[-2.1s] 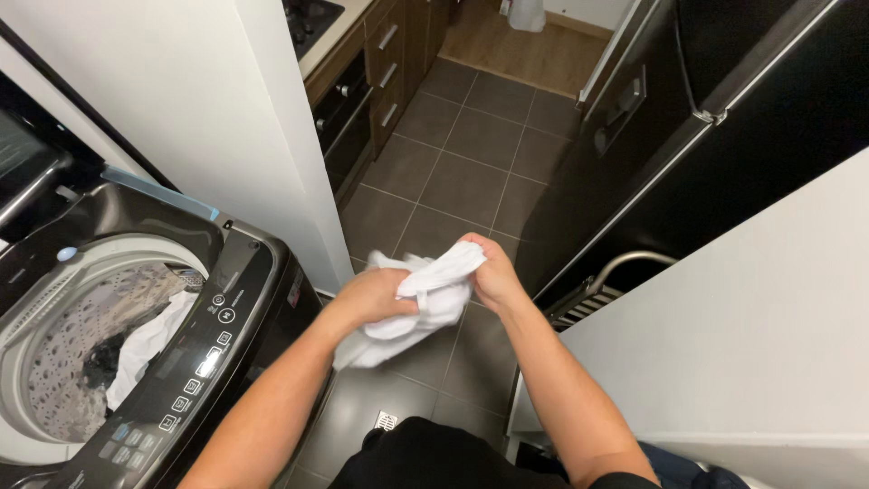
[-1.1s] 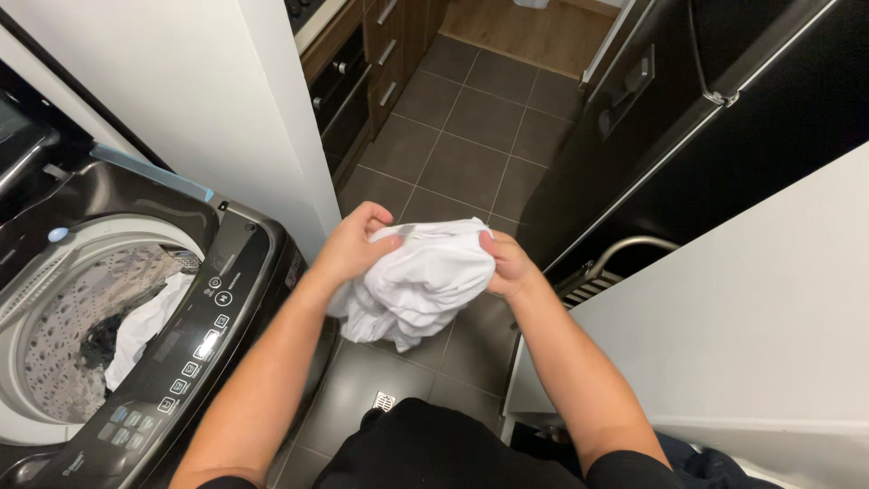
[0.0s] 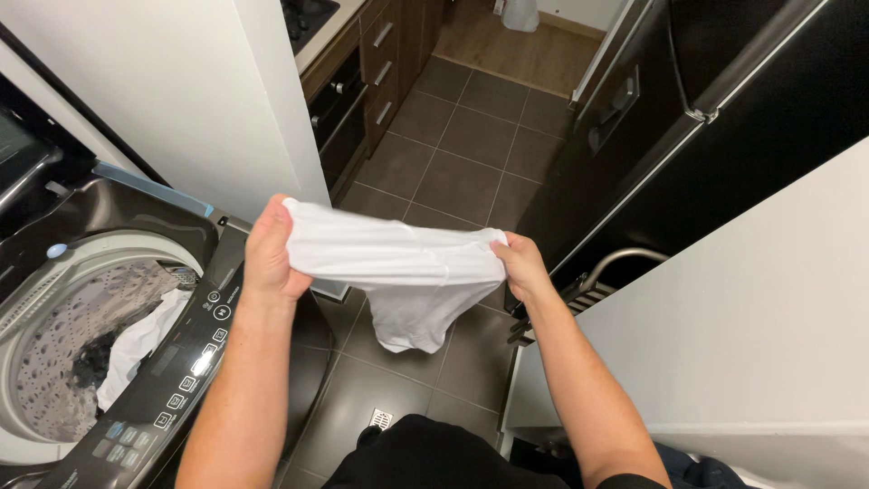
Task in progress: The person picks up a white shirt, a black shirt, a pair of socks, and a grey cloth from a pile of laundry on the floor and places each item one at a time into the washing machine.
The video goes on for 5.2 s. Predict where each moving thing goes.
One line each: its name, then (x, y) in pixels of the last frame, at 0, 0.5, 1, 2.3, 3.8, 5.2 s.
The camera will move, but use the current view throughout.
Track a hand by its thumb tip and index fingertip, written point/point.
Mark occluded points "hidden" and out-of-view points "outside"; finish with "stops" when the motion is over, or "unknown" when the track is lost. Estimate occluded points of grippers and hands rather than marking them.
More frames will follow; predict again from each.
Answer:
white T-shirt: (405, 269) (456, 309) (401, 313) (433, 220) (450, 298) (415, 306)
left hand: (280, 206)/(294, 211) (432, 292)/(413, 226) (367, 233)/(385, 234) (380, 329)/(365, 316) (418, 276)/(420, 274) (412, 262)/(408, 241)
right hand: (493, 246)/(489, 237) (431, 284)/(417, 255) (463, 278)/(467, 291) (493, 317)/(499, 302) (455, 248)/(444, 221) (419, 252)/(410, 239)

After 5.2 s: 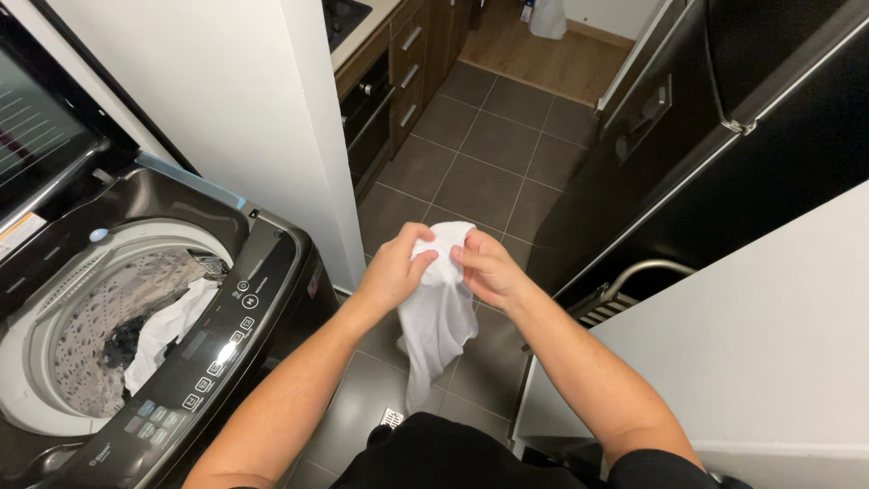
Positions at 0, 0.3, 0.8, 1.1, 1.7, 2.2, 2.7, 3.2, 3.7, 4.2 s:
white T-shirt: (439, 302) (415, 278) (437, 288) (432, 308) (452, 271) (440, 297) (463, 264) (460, 284) (464, 268) (459, 259)
left hand: (438, 257)/(434, 237) (385, 202)/(366, 205) (375, 253)/(356, 247) (369, 278)/(358, 289) (375, 275)/(359, 272) (377, 206)/(382, 213) (481, 276)/(479, 226) (442, 195)/(465, 208) (440, 223)/(423, 170) (463, 210)/(441, 174)
right hand: (446, 248)/(436, 235) (456, 309)/(463, 302) (543, 246)/(543, 251) (533, 272)/(533, 281) (542, 271)/(548, 271) (547, 231)/(534, 224) (471, 217)/(471, 205) (450, 240)/(483, 179) (495, 268)/(495, 233) (443, 297)/(474, 228)

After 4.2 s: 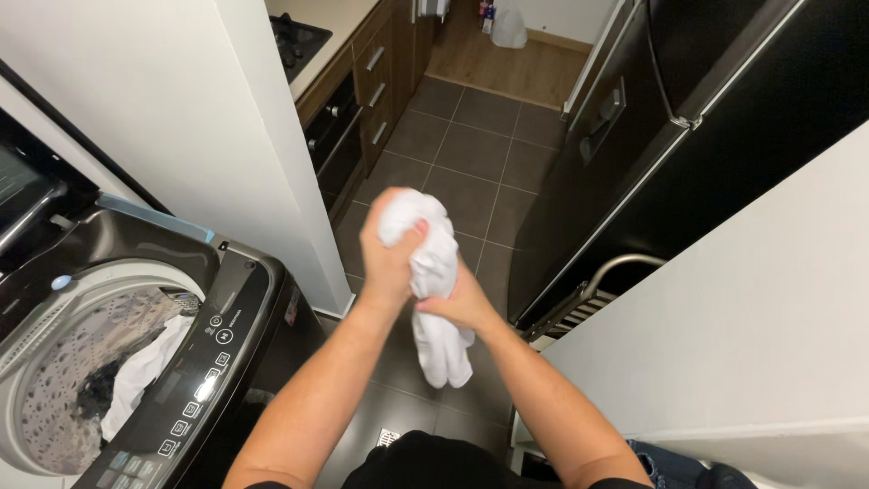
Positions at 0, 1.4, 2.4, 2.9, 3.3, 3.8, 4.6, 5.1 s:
white T-shirt: (432, 272) (463, 263) (447, 273) (443, 316) (429, 292) (424, 280) (421, 252) (336, 252)
left hand: (429, 223)/(405, 189) (466, 275)/(469, 233) (429, 228)/(434, 231) (418, 263)/(420, 264) (377, 219)/(376, 225) (357, 236)/(346, 231) (425, 221)/(399, 205) (276, 236)/(229, 212)
right hand: (420, 310)/(446, 239) (450, 275)/(453, 241) (466, 254)/(458, 240) (447, 269)/(459, 280) (477, 286)/(485, 264) (526, 237)/(524, 230) (408, 307)/(439, 241) (388, 267)/(387, 246)

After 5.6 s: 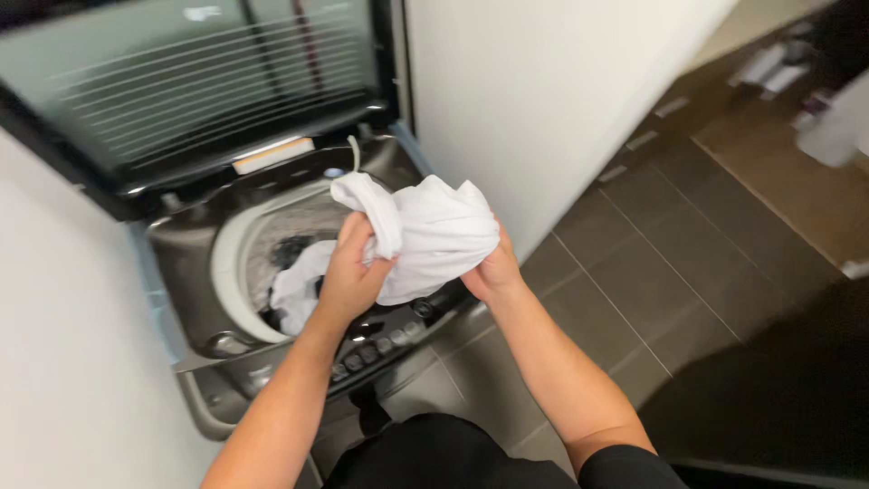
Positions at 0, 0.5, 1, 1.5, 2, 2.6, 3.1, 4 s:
white T-shirt: (424, 234) (325, 210) (315, 216) (305, 220) (301, 190) (311, 195) (299, 205) (316, 237)
left hand: (396, 251)/(390, 223) (280, 212)/(292, 199) (277, 200)/(273, 190) (287, 158)/(276, 155) (175, 173)/(149, 173) (171, 203)/(191, 211) (174, 161)/(187, 167) (238, 236)/(236, 242)
right hand: (448, 261)/(454, 226) (349, 228)/(344, 184) (344, 200)/(335, 142) (310, 176)/(307, 169) (365, 89)/(351, 88) (403, 121)/(398, 139) (353, 102)/(347, 106) (363, 182)/(357, 184)

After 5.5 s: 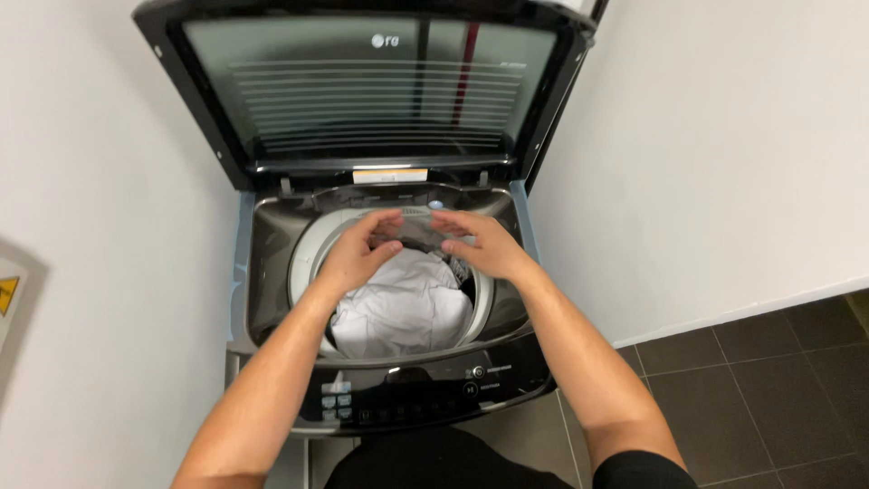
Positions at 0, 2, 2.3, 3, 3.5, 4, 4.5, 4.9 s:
left hand: (399, 248)/(399, 213) outside outside outside outside outside outside outside

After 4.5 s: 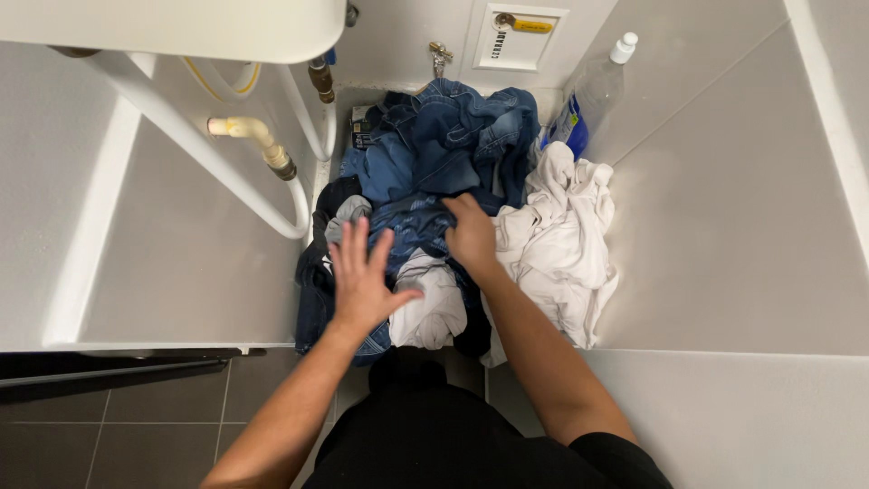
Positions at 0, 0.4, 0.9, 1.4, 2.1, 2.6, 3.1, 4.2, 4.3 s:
blue patterned shorts: (411, 224) (468, 178) (408, 209) (409, 235) (417, 242) (417, 242) hidden hidden hidden
white garment with a small dark logo: (557, 244) (557, 244) (557, 244) (557, 244) (554, 263) (545, 230) (471, 243) (394, 242) (384, 255)
left hand: (420, 291)/(380, 226) (425, 302)/(388, 228) (448, 254)/(365, 178) (406, 274)/(412, 255) (562, 246)/(539, 177) (528, 169)/(528, 154) (412, 179)/(413, 171) (367, 198)/(351, 192) (359, 193)/(339, 184)
right hand: (452, 227)/(443, 202) (521, 186)/(515, 151) (427, 223)/(437, 195) (494, 255)/(527, 214) (620, 272)/(611, 267) (546, 274)/(572, 245) (560, 262)/(553, 254) (423, 284)/(443, 203) (405, 271)/(420, 201)

